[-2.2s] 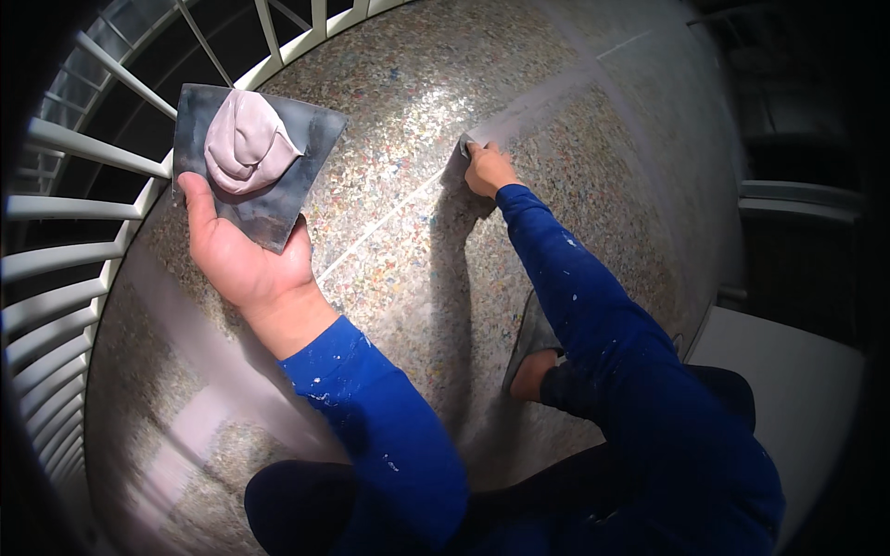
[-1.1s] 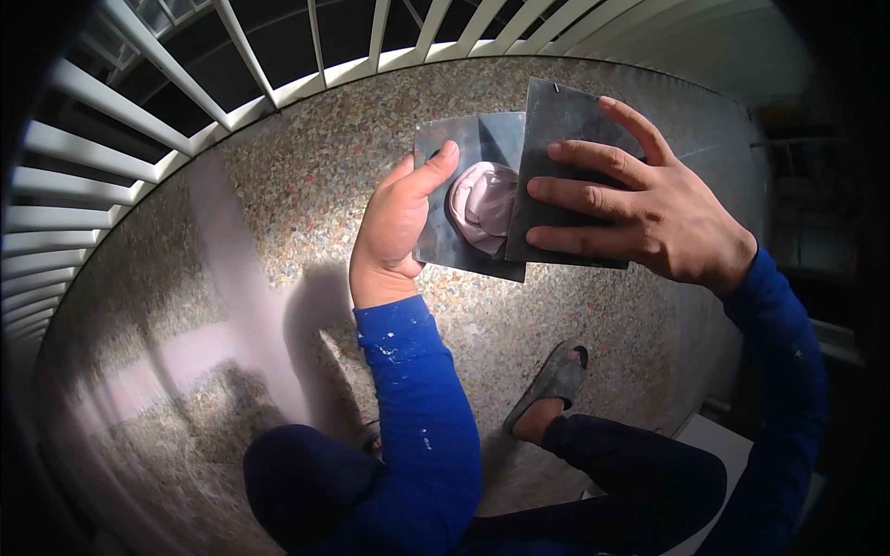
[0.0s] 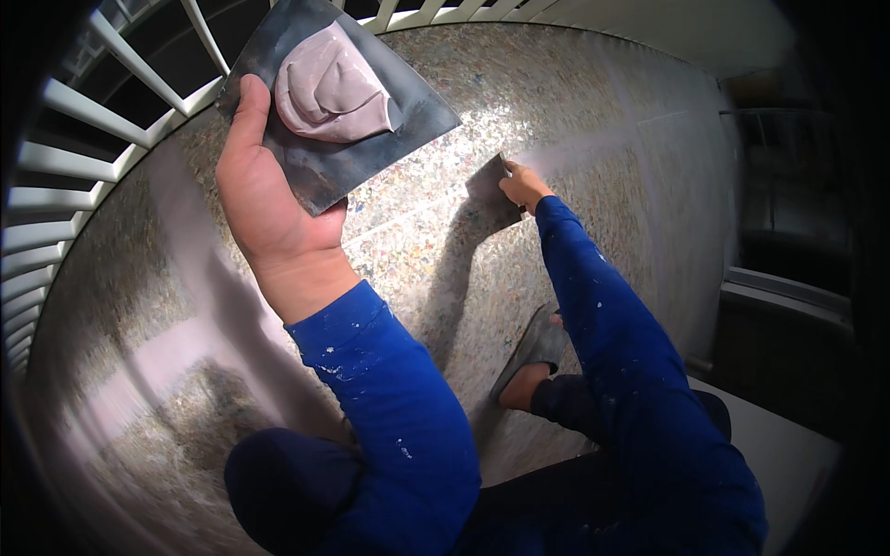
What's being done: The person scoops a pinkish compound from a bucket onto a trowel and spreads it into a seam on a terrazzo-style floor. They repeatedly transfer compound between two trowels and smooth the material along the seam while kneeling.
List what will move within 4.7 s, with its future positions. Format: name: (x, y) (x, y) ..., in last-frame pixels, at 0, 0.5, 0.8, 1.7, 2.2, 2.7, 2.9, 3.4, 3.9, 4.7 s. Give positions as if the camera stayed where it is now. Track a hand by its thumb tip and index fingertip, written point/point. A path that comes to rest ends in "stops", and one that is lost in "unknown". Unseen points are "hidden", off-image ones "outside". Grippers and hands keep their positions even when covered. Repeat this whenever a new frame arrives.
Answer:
metal scraper plate with mound of pink compound: (334, 100) (269, 104) (253, 108) (184, 152) (228, 178) (301, 132) (270, 142) (159, 168) (114, 196) hidden
dark flat metal spreading scraper: (512, 183) (412, 203) (383, 226) (357, 226) (412, 146) (383, 142) (407, 177) (440, 210) (340, 235) (415, 190)
left hand: (243, 77)/(284, 53) (175, 100)/(217, 64) (163, 108)/(203, 71) (101, 170)/(134, 129) (164, 173)/(197, 145) (247, 112)/(276, 103) (199, 122)/(225, 111) (89, 203)/(112, 152) (45, 238)/(62, 173) unknown
right hand: (503, 183)/(500, 163) (415, 227)/(425, 196) (402, 245)/(407, 208) (360, 252)/(374, 215) (430, 185)/(392, 143) (435, 156)/(331, 191) (438, 191)/(375, 199) (428, 208)/(431, 191) (341, 263)/(358, 225) (414, 214)/(430, 185)

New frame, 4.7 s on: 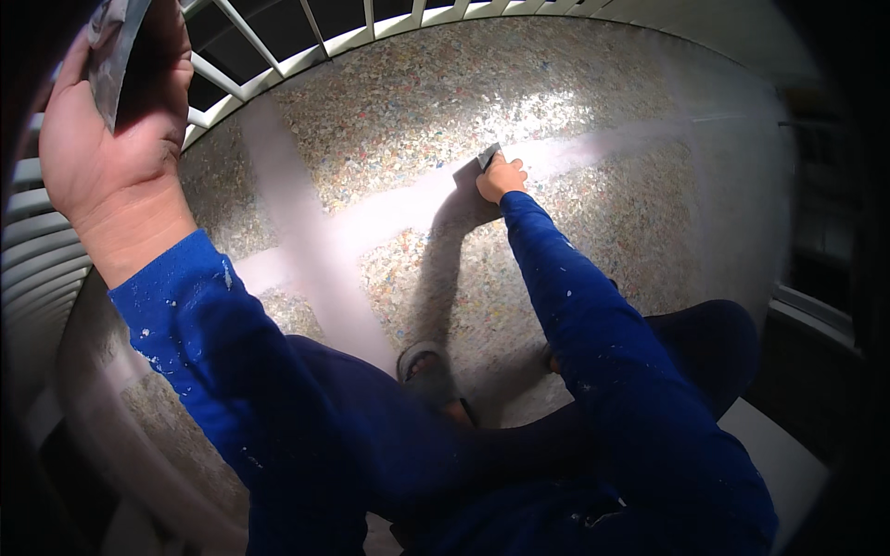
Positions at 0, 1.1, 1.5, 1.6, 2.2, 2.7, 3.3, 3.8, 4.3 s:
metal scraper plate with mound of pink compound: (118, 49) (237, 107) (251, 88) (265, 85) (251, 117) (442, 31) (802, 168) (826, 212) (814, 281)
dark flat metal spreading scraper: (488, 158) (403, 207) (480, 176) (507, 156) (356, 240) (623, 91) (818, 210) (817, 282) (799, 313)
right hand: (486, 179)/(501, 156) (398, 229)/(376, 207) (480, 203)/(487, 171) (493, 179)/(512, 151) (348, 256)/(361, 221) (623, 115)/(598, 51) (801, 217)/(832, 210) (827, 283)/(820, 267) (807, 314)/(803, 306)

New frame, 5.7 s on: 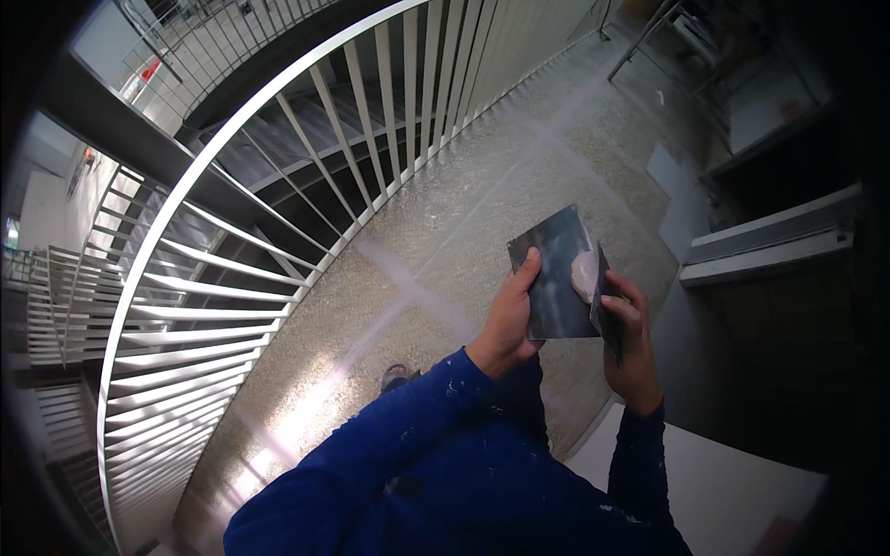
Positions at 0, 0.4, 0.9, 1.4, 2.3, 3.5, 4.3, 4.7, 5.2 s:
metal scraper plate with mound of pink compound: (559, 275) (637, 155) (536, 89) (510, 66) (530, 179) (590, 315) (594, 310) (596, 314) (604, 312)
dark flat metal spreading scraper: (606, 306) (671, 165) (602, 84) (553, 22) (531, 110) (398, 279) (421, 253) (441, 230) (401, 285)
left hand: (531, 249)/(567, 251) (614, 142)/(630, 140) (512, 87)/(513, 81) (493, 66)/(484, 65) (534, 199)/(516, 195) (593, 325)/(587, 321) (598, 317)/(589, 316) (599, 322)/(590, 321) (607, 319)/(599, 318)
right hand: (601, 332)/(604, 297) (684, 181)/(667, 159) (607, 82)/(595, 84) (570, 25)/(562, 40) (540, 93)/(545, 116) (397, 268)/(400, 284) (423, 242)/(423, 260) (444, 223)/(442, 238) (401, 270)/(399, 289)

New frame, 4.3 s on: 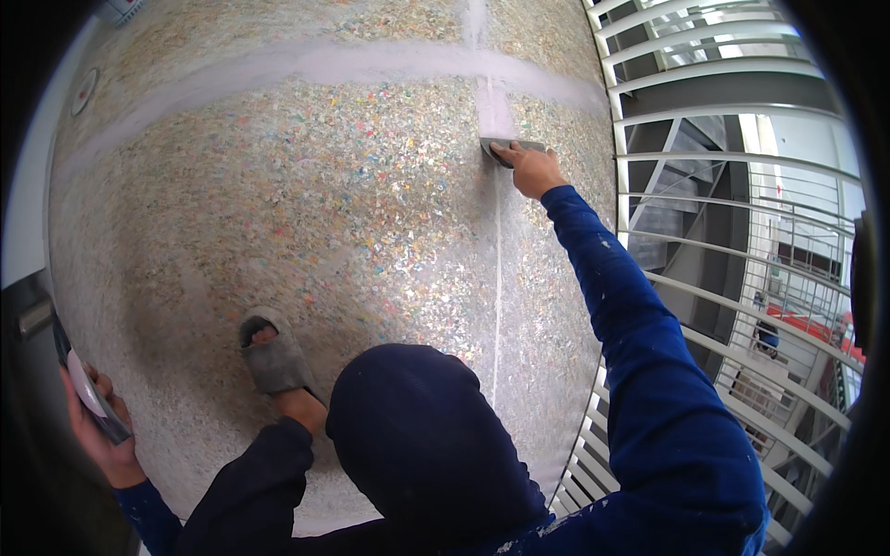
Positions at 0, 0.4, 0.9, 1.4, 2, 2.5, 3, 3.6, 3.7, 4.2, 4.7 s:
metal scraper plate with mound of pink compound: (88, 386) (84, 382) (87, 401) (92, 378) (212, 219) (303, 266) (201, 214) (107, 373) (106, 377) (98, 376) (92, 342)
dark flat metal spreading scraper: (510, 150) (515, 220) (490, 74) (499, 134) (511, 246) (447, 195) (504, 186) (503, 76) (503, 73) (494, 87) (504, 152)
left hand: (70, 380)/(81, 359) (65, 372)/(76, 352) (70, 394)/(81, 377) (71, 368)/(87, 354) (169, 170)/(224, 162) (285, 193)/(323, 203) (163, 171)/(213, 172) (82, 358)/(99, 335) (82, 365)/(97, 340) (75, 368)/(91, 345) (70, 331)/(88, 310)
right hand: (526, 170)/(493, 143) (521, 236)/(498, 208) (518, 94)/(487, 69) (518, 148)/(486, 130) (519, 263)/(494, 234) (511, 259)/(389, 279) (542, 196)/(470, 193) (525, 88)/(484, 76) (526, 87)/(486, 74) (523, 98)/(485, 83) (522, 168)/(488, 147)

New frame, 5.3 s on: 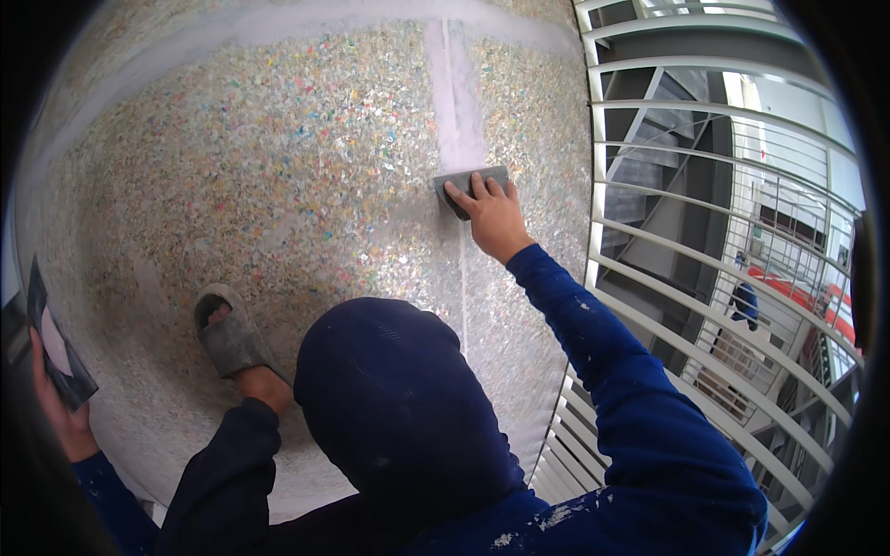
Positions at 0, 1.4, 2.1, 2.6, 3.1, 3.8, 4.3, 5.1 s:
metal scraper plate with mound of pink compound: (58, 343) (55, 372) hidden (318, 274) (403, 337) (150, 380) (169, 354) (173, 356)
dark flat metal spreading scraper: (473, 190) (458, 94) (470, 244) (487, 286) (472, 378) (475, 207) (474, 233) (479, 347)
left hand: (39, 337)/(55, 309) (37, 373)/(42, 344) unknown
right hand: (476, 210)/(449, 184) (476, 111)/(439, 87) (471, 263)/(447, 234) (509, 313)/(461, 287) (487, 397)/(427, 390) (505, 230)/(462, 200) (484, 248)/(455, 227) (480, 359)/(463, 338)

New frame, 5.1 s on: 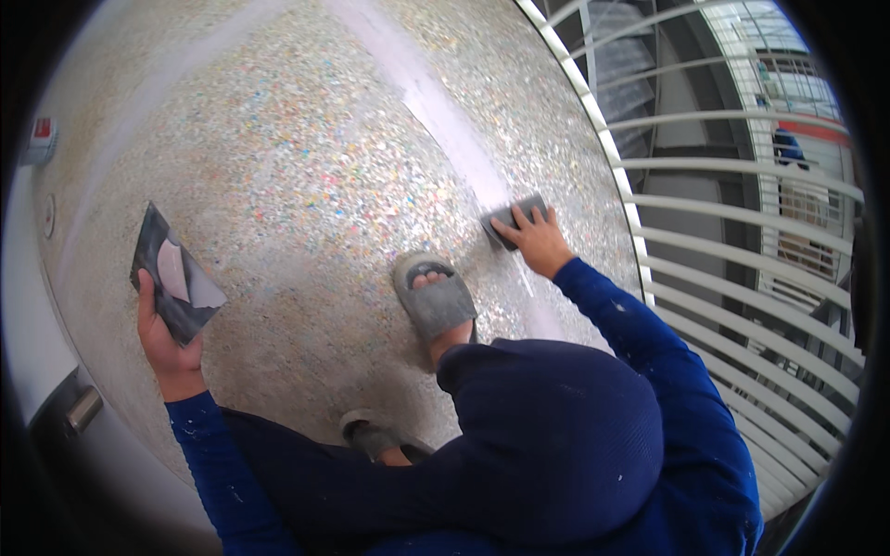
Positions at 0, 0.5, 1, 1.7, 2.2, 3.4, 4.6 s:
metal scraper plate with mound of pink compound: (174, 275) (161, 305) (163, 269) (160, 299) (160, 325) (301, 212) (642, 297)
dark flat metal spreading scraper: (515, 222) (424, 73) (465, 141) (524, 245) (414, 65) (559, 270) (682, 375)
left hand: (140, 278)/(158, 250) (128, 309)/(141, 278) (127, 274)/(145, 242) (121, 306)/(138, 274) (119, 329)/(134, 295) (251, 187)/(295, 174) (651, 272)/(647, 260)
right hand: (523, 235)/(494, 219) (452, 83)/(408, 77) (490, 153)/(447, 148) (536, 257)/(502, 238) (440, 71)/(398, 63) (565, 294)/(540, 259) (686, 391)/(660, 373)

